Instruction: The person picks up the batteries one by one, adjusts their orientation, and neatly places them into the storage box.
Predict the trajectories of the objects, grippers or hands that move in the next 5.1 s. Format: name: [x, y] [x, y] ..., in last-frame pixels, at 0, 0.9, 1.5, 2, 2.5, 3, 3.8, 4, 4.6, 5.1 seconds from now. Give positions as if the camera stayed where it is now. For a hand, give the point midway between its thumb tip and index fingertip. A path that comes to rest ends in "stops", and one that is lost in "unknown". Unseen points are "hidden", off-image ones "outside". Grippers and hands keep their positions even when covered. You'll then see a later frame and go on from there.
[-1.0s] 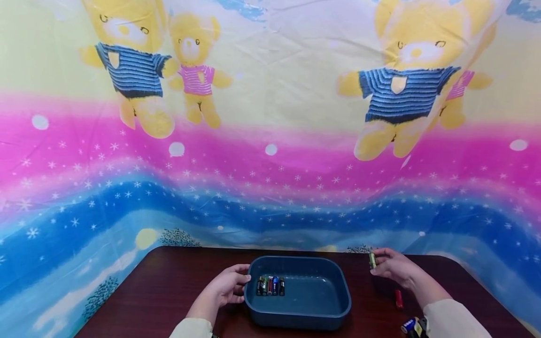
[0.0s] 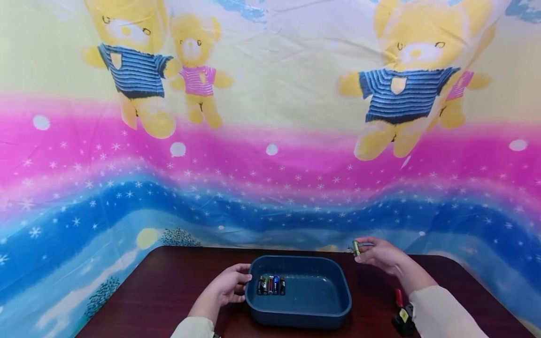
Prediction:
yellow-green battery: [357, 249] [335, 245] [317, 241] [305, 240] [299, 253] [299, 266] [297, 281] [295, 282] [292, 283] [289, 282]
right hand: [359, 252] [338, 247] [320, 242] [308, 241] [302, 255] [301, 269] [298, 280] [296, 282] [293, 283] [290, 284]

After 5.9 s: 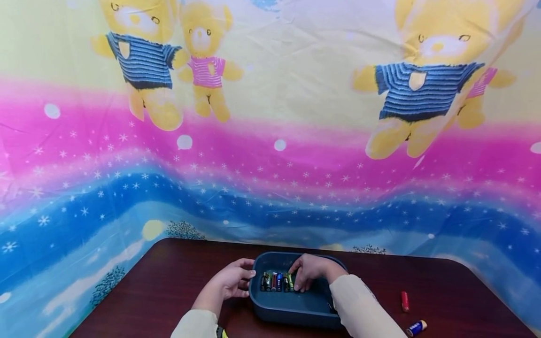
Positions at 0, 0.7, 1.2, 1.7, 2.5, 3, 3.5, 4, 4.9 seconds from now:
red battery: [405, 300] [405, 300] [405, 300] [405, 300] [405, 300] [405, 300] [408, 301] [407, 301] [403, 281]
right hand: [293, 281] [293, 280] [296, 277] [311, 249] [396, 283] [408, 299] [410, 306] [410, 306] [406, 285]

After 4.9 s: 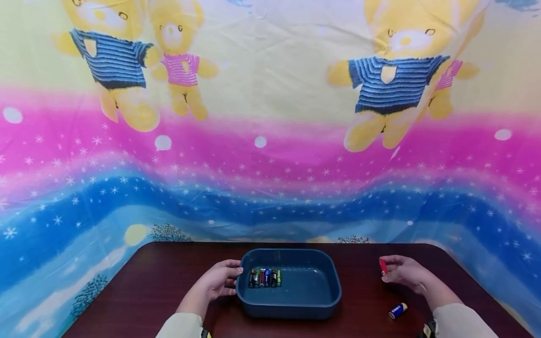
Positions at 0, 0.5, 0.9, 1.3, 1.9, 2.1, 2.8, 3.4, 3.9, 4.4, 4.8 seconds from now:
red battery: [383, 268] [375, 262] [368, 254] [362, 249] [353, 243] [349, 242] [340, 239] [331, 236] [314, 234] [301, 235] [296, 236]
right hand: [386, 271] [376, 267] [370, 260] [365, 252] [355, 246] [351, 244] [341, 241] [333, 237] [316, 236] [303, 237] [298, 238]

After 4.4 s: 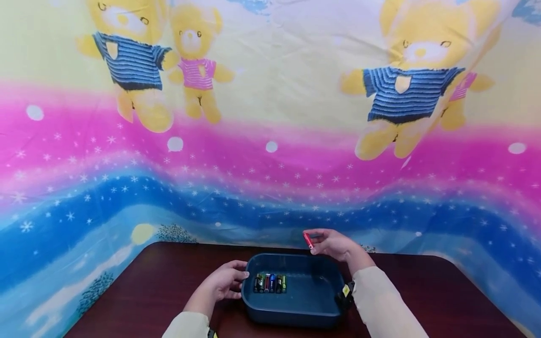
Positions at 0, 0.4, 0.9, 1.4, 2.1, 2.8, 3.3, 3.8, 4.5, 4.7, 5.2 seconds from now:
red battery: [309, 241] [303, 242] [296, 264] [295, 269] [296, 282] [290, 282] stops
right hand: [311, 243] [305, 245] [298, 265] [298, 271] [297, 284] [295, 281] [296, 278] [307, 256] [328, 250] [332, 250] [355, 257]

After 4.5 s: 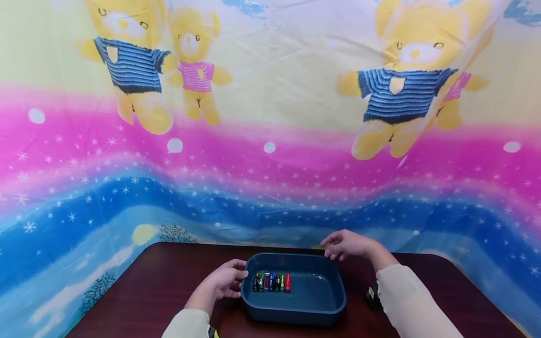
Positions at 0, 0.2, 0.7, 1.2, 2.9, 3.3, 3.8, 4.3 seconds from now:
blue battery with gold tip: hidden hidden [402, 321] [402, 321] hidden hidden [387, 270] [379, 269]
right hand: [326, 248] [329, 249] [353, 255] [372, 274] unknown

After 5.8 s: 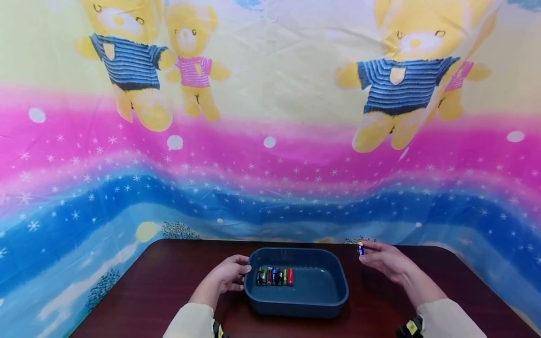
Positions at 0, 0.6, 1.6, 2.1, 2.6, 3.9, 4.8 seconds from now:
blue battery with gold tip: [361, 249] [349, 240] [331, 228] [314, 223] [305, 234] [298, 263] [299, 274]
right hand: [364, 251] [353, 243] [334, 230] [317, 224] [308, 233] [301, 266] [301, 274]

